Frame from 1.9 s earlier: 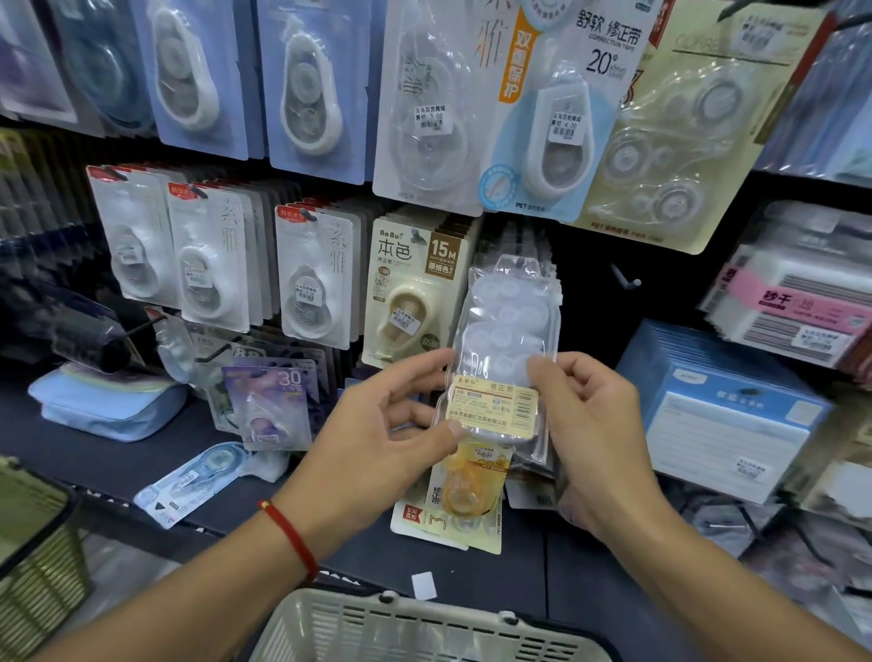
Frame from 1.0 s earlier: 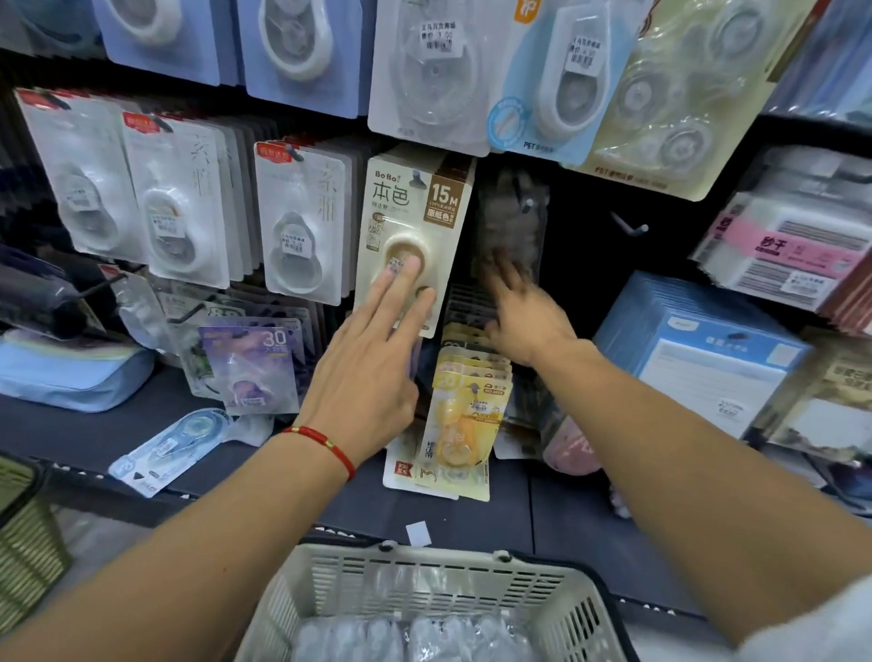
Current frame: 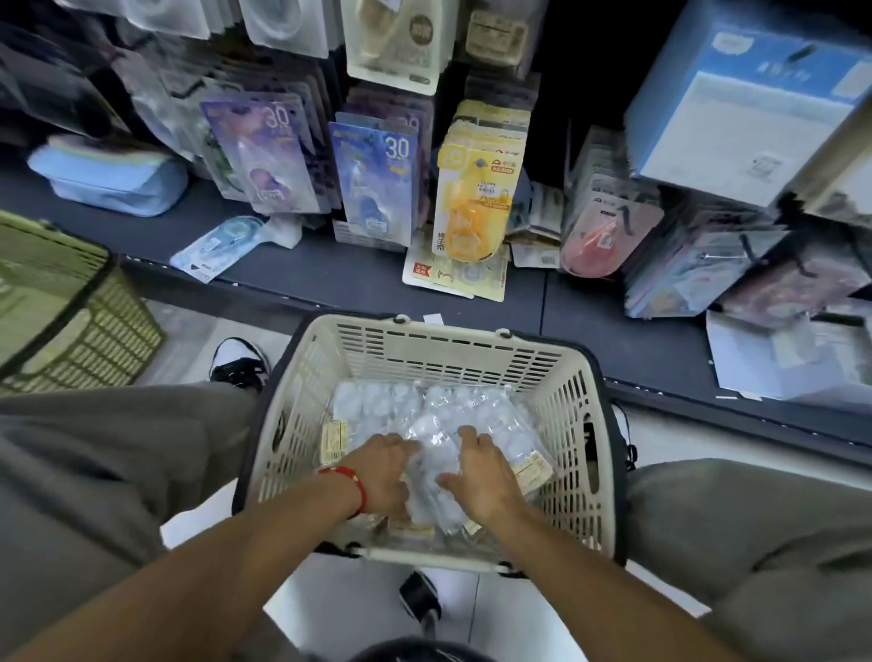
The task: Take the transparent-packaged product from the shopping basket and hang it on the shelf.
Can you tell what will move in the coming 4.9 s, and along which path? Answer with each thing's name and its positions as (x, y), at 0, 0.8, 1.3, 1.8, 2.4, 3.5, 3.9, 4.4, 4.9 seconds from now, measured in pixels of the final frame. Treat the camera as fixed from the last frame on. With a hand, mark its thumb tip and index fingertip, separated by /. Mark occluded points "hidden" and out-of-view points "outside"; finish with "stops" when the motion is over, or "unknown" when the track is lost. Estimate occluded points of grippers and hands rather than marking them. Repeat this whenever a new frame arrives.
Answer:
clear correction tape pack: hidden (395, 420) (396, 401) (387, 379) (422, 118) (356, 44) (365, 63) (393, 19) outside
clear correction tape pack: hidden hidden hidden (464, 460) (520, 147) (409, 72) outside outside hidden
left hand: (398, 487)/(413, 447) (408, 403)/(391, 392) (426, 393)/(414, 377) (400, 373)/(396, 351) (454, 56)/(419, 33) (405, 22)/outside (359, 56)/outside (385, 21)/outside (464, 69)/outside
right hand: (439, 473)/(457, 442) (452, 474)/(489, 435) (453, 409)/(456, 407) (481, 437)/(484, 419) (538, 118)/(536, 104) (449, 66)/(446, 75) outside (476, 23)/outside outside/(522, 1)

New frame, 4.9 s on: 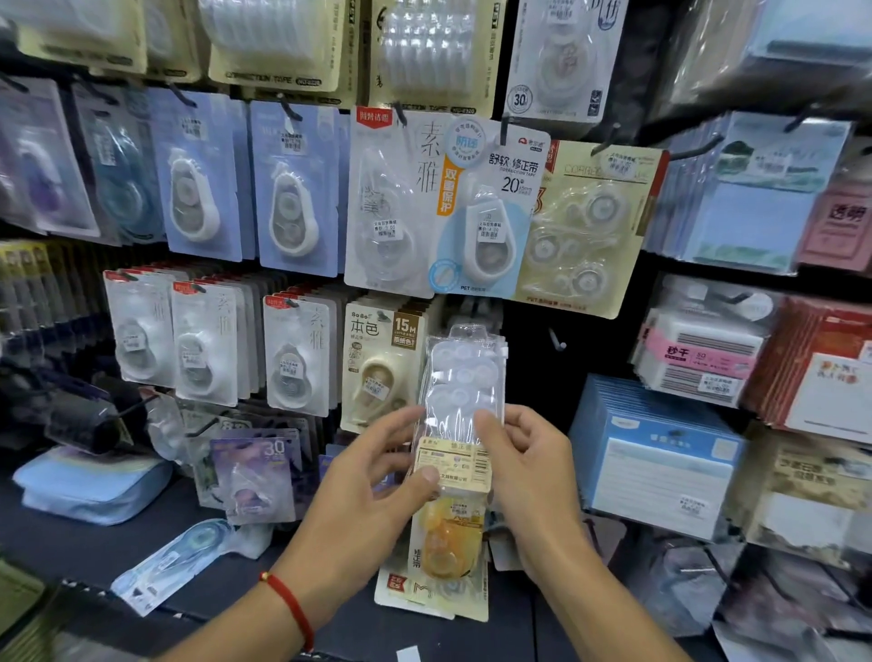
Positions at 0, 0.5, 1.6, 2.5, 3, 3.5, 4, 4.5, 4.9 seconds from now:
clear correction tape pack: (461, 410) (464, 366) (457, 429) (457, 429) (457, 429) (457, 429) (457, 429) (457, 429) hidden
clear correction tape pack: hidden hidden hidden hidden hidden outside outside (431, 469) (466, 406)
clear correction tape pack: hidden hidden outside outside outside outside outside (383, 452) (348, 432)
clear correction tape pack: hidden hidden hidden outside outside outside (321, 636) (359, 432) (315, 425)
left hand: (433, 468)/(428, 409) (392, 433)/(398, 366) outside outside outside outside outside/(347, 637) (418, 459)/(394, 433) (335, 410)/(329, 416)
right hand: (479, 406)/(472, 421) (457, 444)/(441, 381) outside outside outside outside (432, 606)/(433, 579) (452, 452)/(452, 442) (482, 380)/(474, 379)

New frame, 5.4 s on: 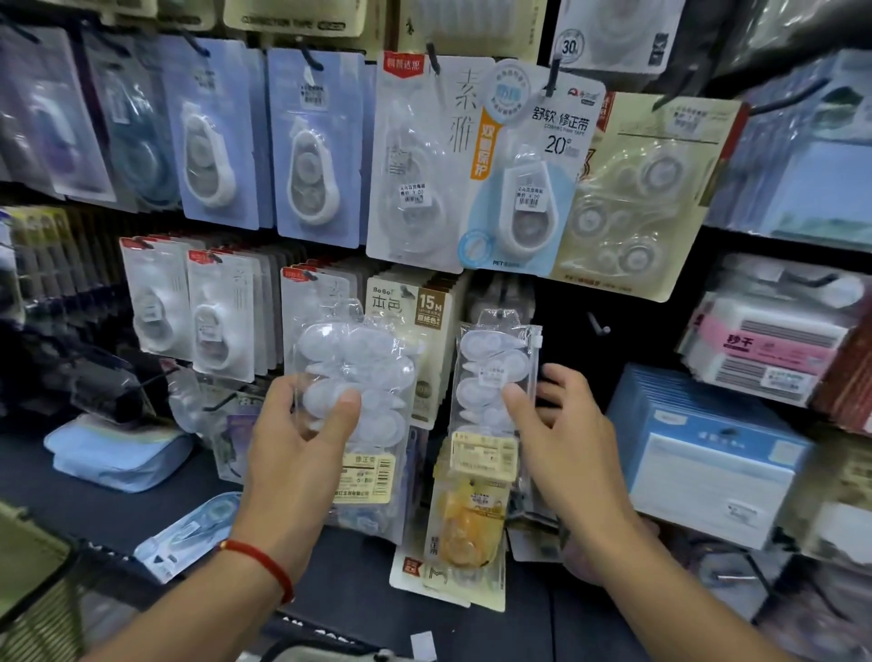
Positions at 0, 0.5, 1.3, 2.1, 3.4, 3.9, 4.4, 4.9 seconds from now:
clear correction tape pack: (490, 396) (498, 340) hidden hidden hidden hidden hidden hidden
clear correction tape pack: (371, 416) (465, 437) (499, 392) hidden hidden hidden hidden hidden
clear correction tape pack: (331, 407) (385, 431) (369, 415) (487, 399) (479, 427) stops
left hand: (353, 388)/(342, 388) (409, 415)/(386, 408) (368, 441)/(364, 396) (437, 462)/(431, 393) outside outside outside outside
right hand: (513, 384)/(530, 366) (471, 425)/(469, 423) (506, 402)/(531, 378) (517, 392)/(507, 389) outside outside outside outside

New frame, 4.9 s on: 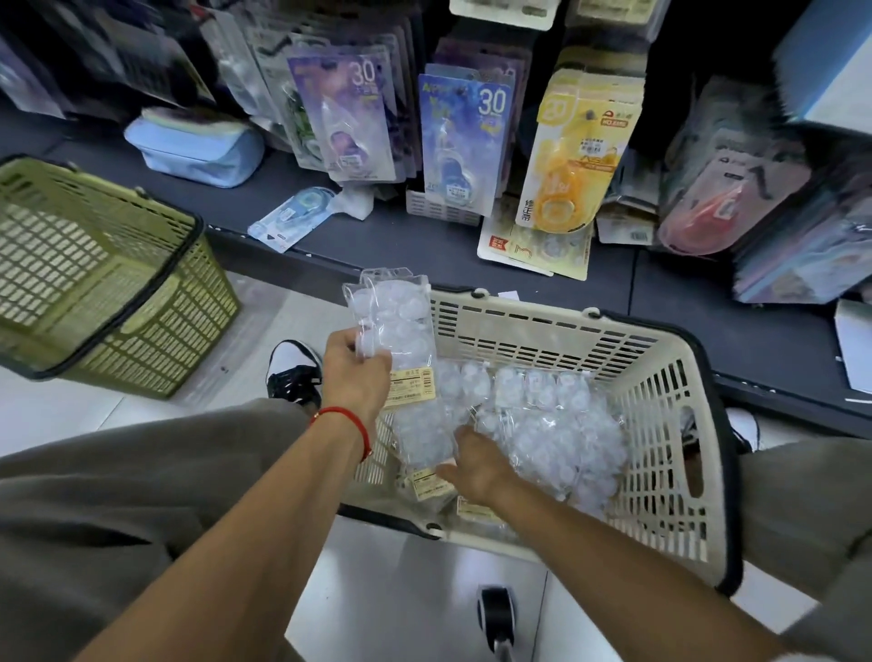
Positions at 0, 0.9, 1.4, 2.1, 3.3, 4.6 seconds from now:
clear correction tape pack: hidden hidden (441, 398) (574, 306) outside hidden
clear correction tape pack: (428, 448) (435, 342) (393, 303) (481, 285) outside outside
clear correction tape pack: (403, 341) (407, 333) (376, 294) (458, 270) outside outside
clear correction tape pack: (381, 338) (382, 332) (347, 297) (440, 263) outside outside
left hand: (383, 351)/(371, 330) (427, 344)/(379, 318) (387, 317)/(349, 295) (483, 299)/(456, 242) outside outside
right hand: (434, 467)/(451, 443) (500, 351)/(482, 365) (478, 404)/(462, 368) (578, 235)/(581, 225) outside outside

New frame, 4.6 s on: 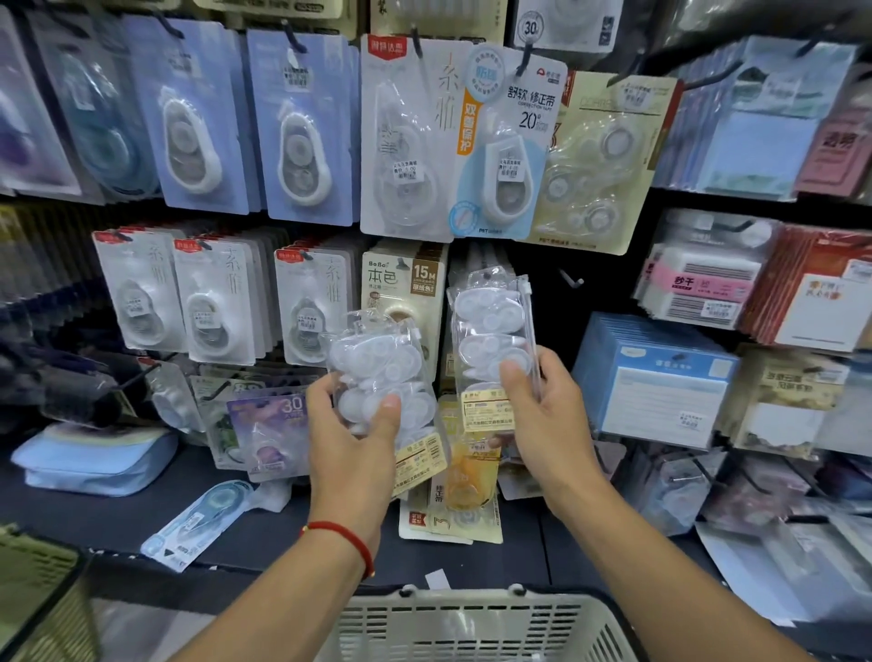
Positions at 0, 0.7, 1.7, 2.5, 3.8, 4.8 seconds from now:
clear correction tape pack: (492, 355) (481, 331) hidden hidden hidden hidden
clear correction tape pack: (392, 407) (410, 404) (484, 354) (480, 313) hidden hidden
clear correction tape pack: (362, 403) (370, 400) (375, 404) (406, 398) (476, 332) (483, 375)
left hand: (392, 390)/(358, 371) (411, 388)/(361, 371) (381, 402)/(352, 373) (407, 413)/(391, 365) (419, 423)/(427, 345) outside
right hand: (507, 357)/(497, 357) (436, 424)/(435, 427) (496, 370)/(495, 373) (451, 379)/(443, 371) (492, 405)/(465, 347) outside

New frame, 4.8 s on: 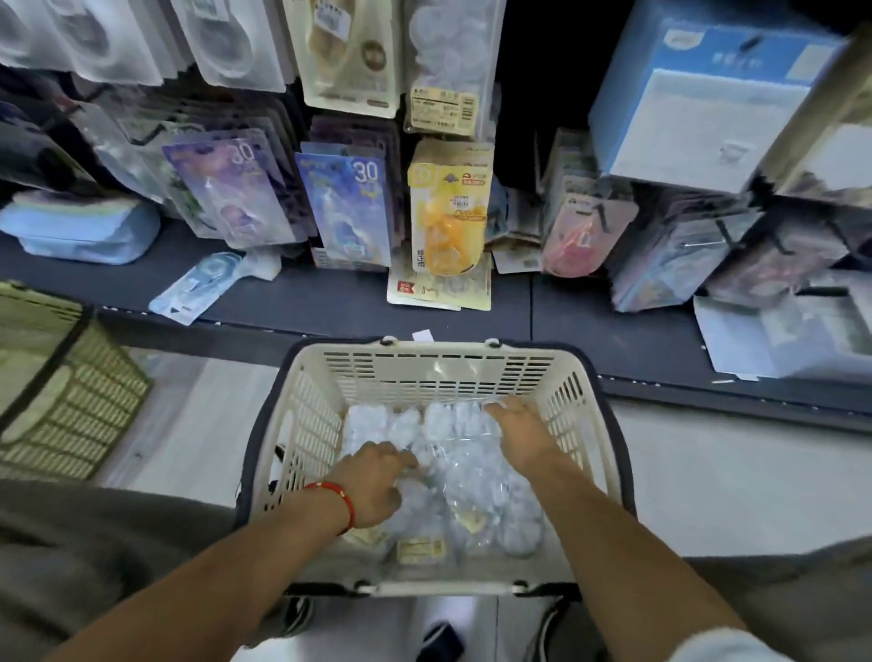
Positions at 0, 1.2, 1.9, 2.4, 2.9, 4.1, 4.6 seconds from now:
clear correction tape pack: (402, 498) (400, 404) (403, 445) (380, 421) (386, 419) (400, 379) (439, 268)
clear correction tape pack: (461, 420) (501, 406) (415, 438) (388, 414) (395, 416) (409, 377) (450, 270)
clear correction tape pack: hidden hidden hidden (472, 431) (452, 381) (420, 382) (459, 274)
clear correction tape pack: hidden hidden hidden hidden hidden (532, 409) (477, 286)
left hand: (391, 490)/(415, 460) (394, 391)/(398, 406) (412, 462)/(395, 434) (380, 433)/(377, 431) (387, 423)/(390, 429) (416, 400)/(394, 381) (466, 275)/(455, 259)
right hand: (514, 439)/(488, 404) (538, 392)/(541, 386) (469, 416)/(467, 379) (511, 427)/(501, 424) (480, 385)/(469, 394) (535, 428)/(517, 392) (483, 269)/(485, 162)

